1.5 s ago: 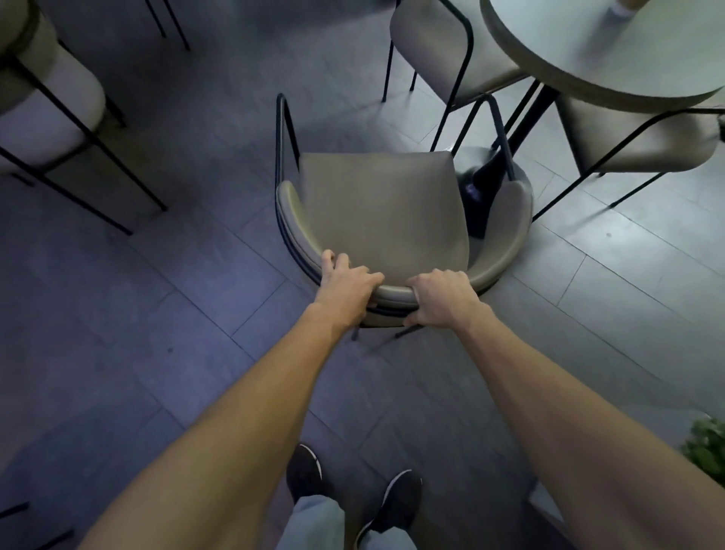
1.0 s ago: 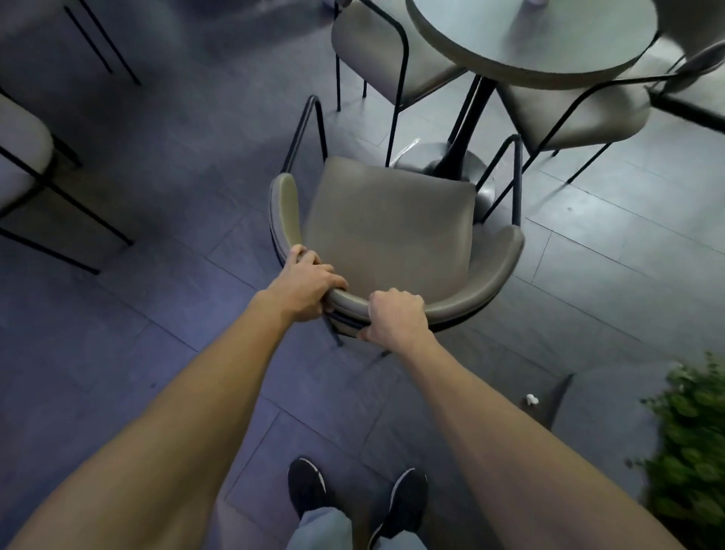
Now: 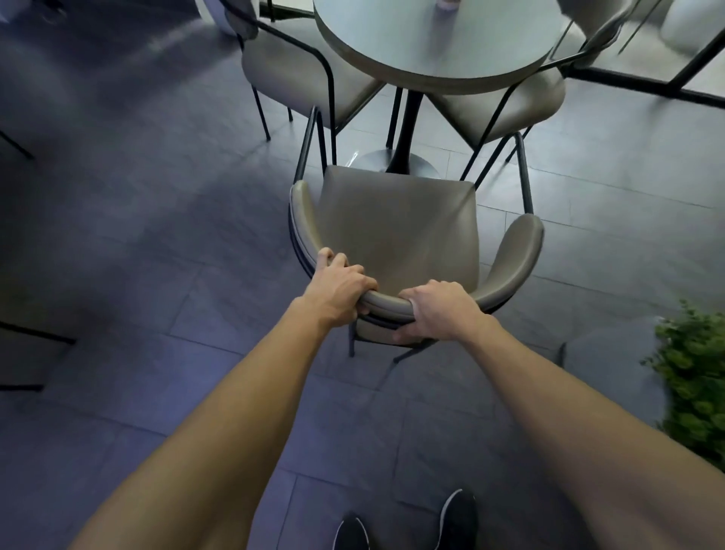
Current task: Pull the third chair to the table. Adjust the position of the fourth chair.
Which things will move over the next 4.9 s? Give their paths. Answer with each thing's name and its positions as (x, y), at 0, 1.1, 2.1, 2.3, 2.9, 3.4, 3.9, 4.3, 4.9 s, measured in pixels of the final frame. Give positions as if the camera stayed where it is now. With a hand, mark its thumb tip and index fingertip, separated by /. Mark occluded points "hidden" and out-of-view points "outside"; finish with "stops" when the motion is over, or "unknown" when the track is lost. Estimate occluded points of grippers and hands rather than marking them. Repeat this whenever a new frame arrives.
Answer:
beige armchair with black frame: (402, 238) (411, 198) (410, 192) (411, 192) (492, 149) stops
left hand: (366, 305)/(373, 290) (383, 236)/(393, 225) (384, 233)/(389, 222) (387, 235)/(384, 215) (468, 154)/(455, 133) (677, 7)/outside outside outside outside
right hand: (391, 336)/(405, 307) (408, 258)/(422, 242) (408, 253)/(420, 240) (407, 255)/(420, 240) (477, 158)/(488, 125) outside outside outside outside

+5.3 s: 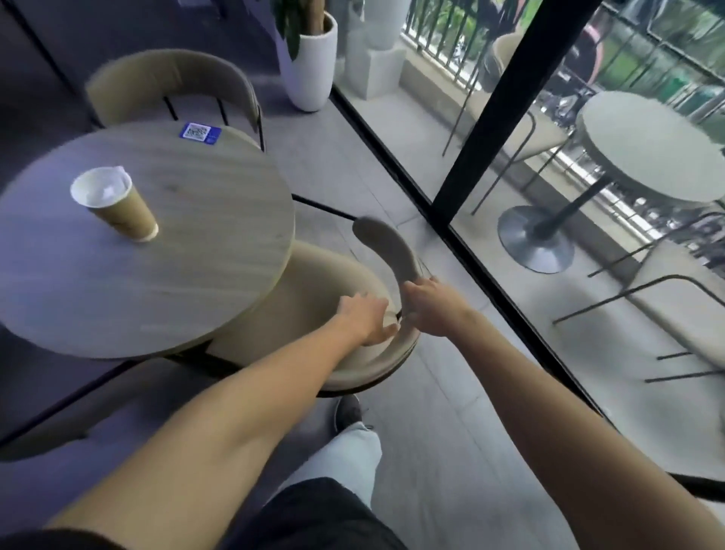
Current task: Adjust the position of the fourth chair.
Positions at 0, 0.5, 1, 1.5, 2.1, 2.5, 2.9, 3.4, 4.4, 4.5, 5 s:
beige armchair with black frame: (317, 306) (317, 306) (317, 306) (332, 304) (331, 310) (338, 314) (337, 315) (336, 314) (332, 313) stops
left hand: (397, 324)/(380, 308) (409, 289)/(384, 279) (430, 306)/(402, 316) (427, 342)/(403, 328) (413, 348)/(405, 335) (422, 348)/(415, 338) (424, 350)/(419, 338) stops
right hand: (411, 313)/(405, 293) (421, 289)/(401, 269) (434, 293)/(410, 294) (430, 299)/(414, 298) (431, 309)/(417, 310) (441, 312)/(428, 313) (442, 313)/(429, 313) stops

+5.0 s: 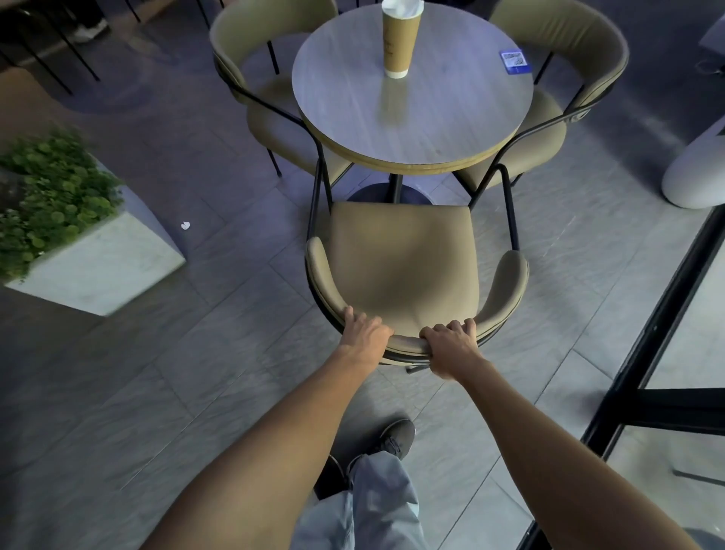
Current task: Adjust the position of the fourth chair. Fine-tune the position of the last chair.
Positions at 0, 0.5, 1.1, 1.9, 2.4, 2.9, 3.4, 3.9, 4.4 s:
beige armchair with black frame: (407, 273) (466, 237) stops
left hand: (371, 335)/(387, 331) (396, 315)/(396, 291) (585, 209)/(569, 192) outside outside outside outside outside outside
right hand: (427, 358)/(424, 338) (402, 334)/(405, 308) (579, 225)/(573, 197) outside outside outside outside outside outside

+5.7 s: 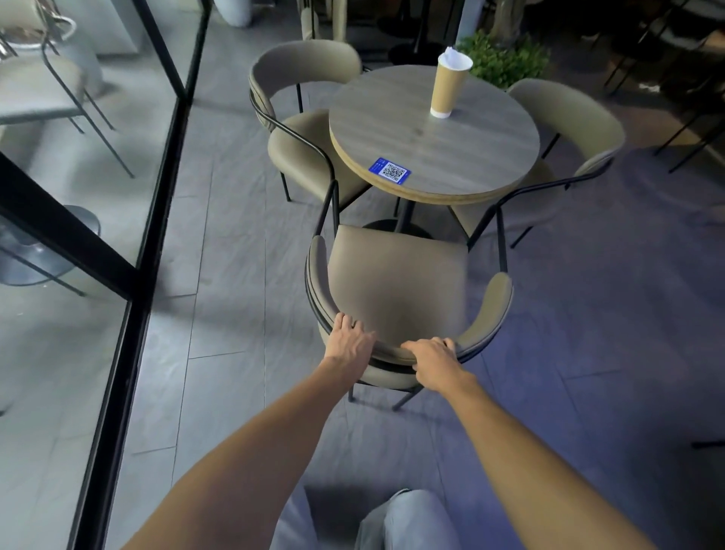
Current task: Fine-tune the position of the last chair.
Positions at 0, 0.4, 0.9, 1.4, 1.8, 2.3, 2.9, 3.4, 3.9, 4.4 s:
left hand: (362, 350)/(366, 337) (361, 351)/(364, 340) (359, 354)/(365, 342) (366, 362)/(365, 343) (427, 344)/(414, 327) (498, 287)/(484, 268) (683, 197)/(661, 187) (702, 123)/(672, 122) (677, 76)/(655, 78) (655, 76)/(635, 82)
right hand: (424, 361)/(402, 347) (421, 364)/(399, 347) (419, 367)/(398, 356) (414, 369)/(400, 353) (448, 345)/(431, 330) (499, 292)/(497, 271) (687, 213)/(675, 193) (713, 137)/(698, 126) (698, 80)/(679, 76) (659, 62)/(639, 66)

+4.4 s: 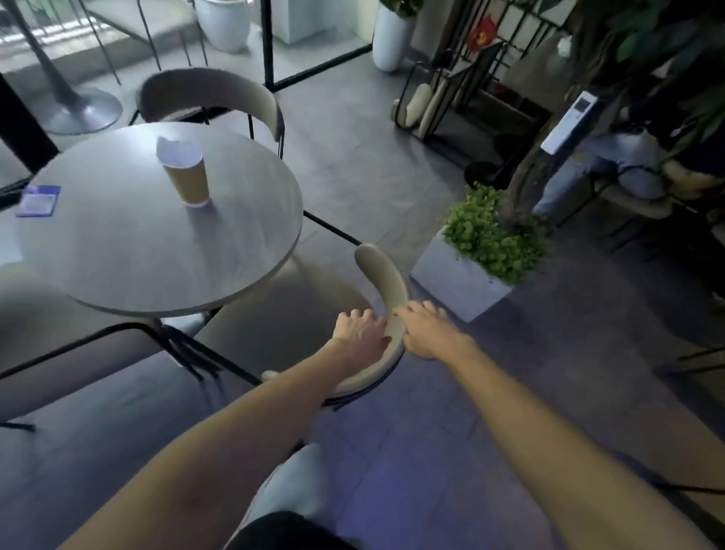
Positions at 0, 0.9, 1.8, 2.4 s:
beige armchair with black frame: (300, 323) (300, 323) (325, 325) (326, 325)
left hand: (385, 340)/(375, 329) (374, 322)/(358, 332) (393, 362)/(375, 362) (390, 363)/(373, 362)
right hand: (410, 328)/(401, 315) (396, 308)/(375, 301) (409, 333)/(402, 323) (410, 337)/(404, 327)

